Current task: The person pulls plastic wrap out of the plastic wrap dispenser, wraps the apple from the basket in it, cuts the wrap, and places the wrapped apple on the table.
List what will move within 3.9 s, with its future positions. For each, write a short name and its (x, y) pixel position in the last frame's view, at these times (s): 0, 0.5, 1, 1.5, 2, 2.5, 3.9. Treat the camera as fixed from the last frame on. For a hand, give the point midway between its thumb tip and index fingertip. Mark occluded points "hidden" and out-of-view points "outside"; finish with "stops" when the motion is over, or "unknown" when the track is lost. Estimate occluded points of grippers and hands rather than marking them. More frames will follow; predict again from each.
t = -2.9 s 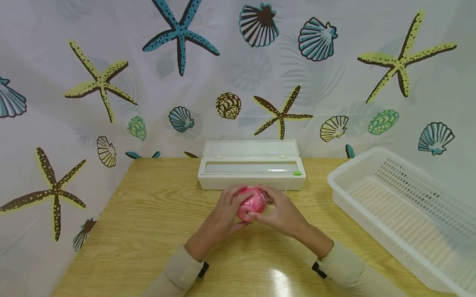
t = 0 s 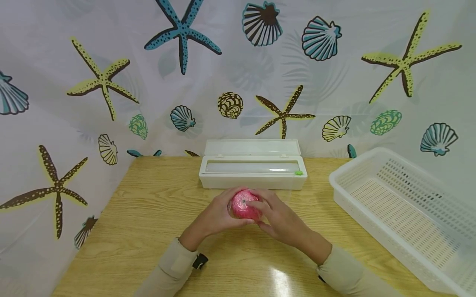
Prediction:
clear plastic wrap sheet: (248, 197) (247, 199) (246, 201) (247, 203) (249, 202) (254, 201) (260, 200)
right hand: (252, 208) (252, 209) (252, 212) (252, 211) (254, 208) (255, 204) (256, 200)

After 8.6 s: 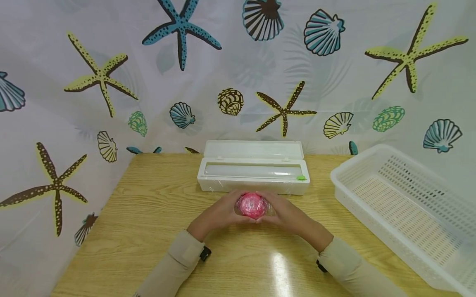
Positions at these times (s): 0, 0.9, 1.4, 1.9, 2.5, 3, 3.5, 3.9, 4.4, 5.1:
pink-red apple: (253, 205) (253, 203) (254, 204) (254, 204) (267, 209) stops
clear plastic wrap sheet: (253, 197) (255, 198) (256, 201) (263, 204) (290, 210) stops
left hand: (255, 204) (256, 202) (257, 201) (253, 198) (267, 183) (295, 176) (305, 178) (305, 180) (305, 181) (295, 179)
right hand: (256, 204) (257, 201) (257, 201) (282, 180) (293, 173) (295, 171) (293, 172) (294, 173) (293, 178) (296, 173)

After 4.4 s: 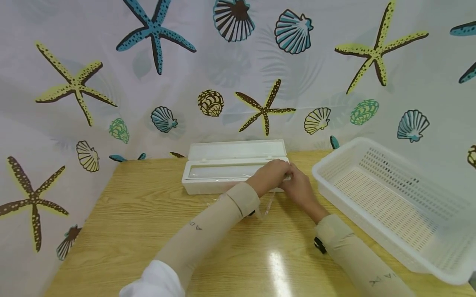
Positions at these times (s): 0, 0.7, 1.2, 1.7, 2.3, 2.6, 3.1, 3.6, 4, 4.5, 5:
left hand: (286, 177) (277, 175) (281, 174) (277, 174) (271, 175) (270, 176) (265, 175) (253, 176) (248, 177) (244, 177) (240, 177)

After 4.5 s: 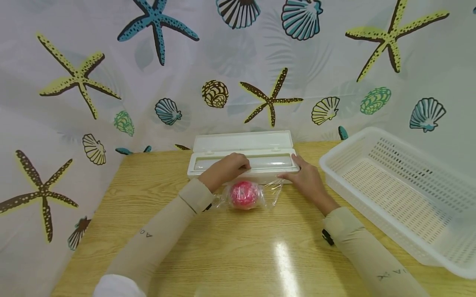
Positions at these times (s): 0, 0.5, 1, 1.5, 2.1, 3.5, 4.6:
left hand: (249, 170) (245, 170) (234, 170) (229, 172) (223, 171) (216, 171) (198, 172)

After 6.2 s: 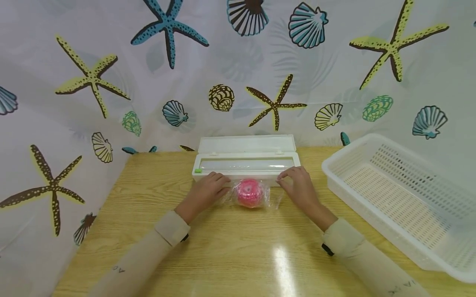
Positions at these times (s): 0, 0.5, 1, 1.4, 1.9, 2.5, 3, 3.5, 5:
pink-red apple: (249, 192) (249, 192) (247, 200) (245, 202) (248, 197) (250, 193) (250, 193) (250, 187) (261, 199)
clear plastic wrap sheet: (251, 191) (249, 193) (247, 198) (246, 200) (248, 197) (249, 193) (250, 194) (250, 188) (256, 201)
left hand: (232, 184) (230, 183) (236, 190) (238, 194) (243, 196) (247, 192) (246, 192) (243, 187) (254, 201)
right hand: (277, 179) (271, 183) (261, 192) (255, 200) (254, 198) (254, 193) (255, 192) (256, 187) (273, 179)

